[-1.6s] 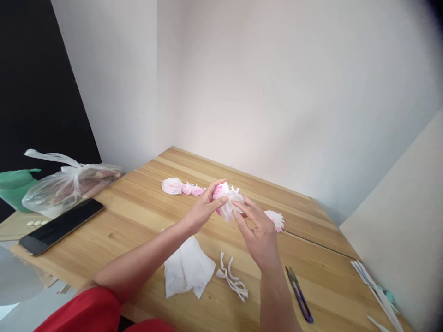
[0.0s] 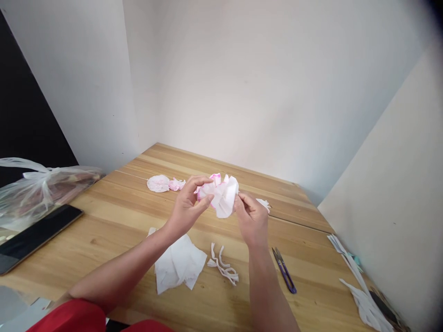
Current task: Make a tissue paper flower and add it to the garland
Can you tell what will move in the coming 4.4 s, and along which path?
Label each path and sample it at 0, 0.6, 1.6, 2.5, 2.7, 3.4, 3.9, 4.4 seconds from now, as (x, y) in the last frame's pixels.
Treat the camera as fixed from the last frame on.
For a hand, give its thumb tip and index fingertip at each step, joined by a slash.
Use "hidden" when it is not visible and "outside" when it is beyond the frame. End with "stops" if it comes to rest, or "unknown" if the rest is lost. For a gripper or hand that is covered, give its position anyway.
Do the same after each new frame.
left hand: (212, 193)/(211, 179) (217, 196)/(217, 205) (216, 199)/(217, 207) (216, 200)/(215, 211) (215, 200)/(217, 209) (213, 202)/(211, 214) (212, 195)/(208, 209) (209, 191)/(208, 204)
right hand: (235, 196)/(231, 207) (232, 199)/(222, 205) (226, 203)/(218, 200) (224, 204)/(219, 205) (225, 204)/(220, 205) (223, 204)/(217, 205) (228, 201)/(224, 203) (230, 196)/(230, 188)

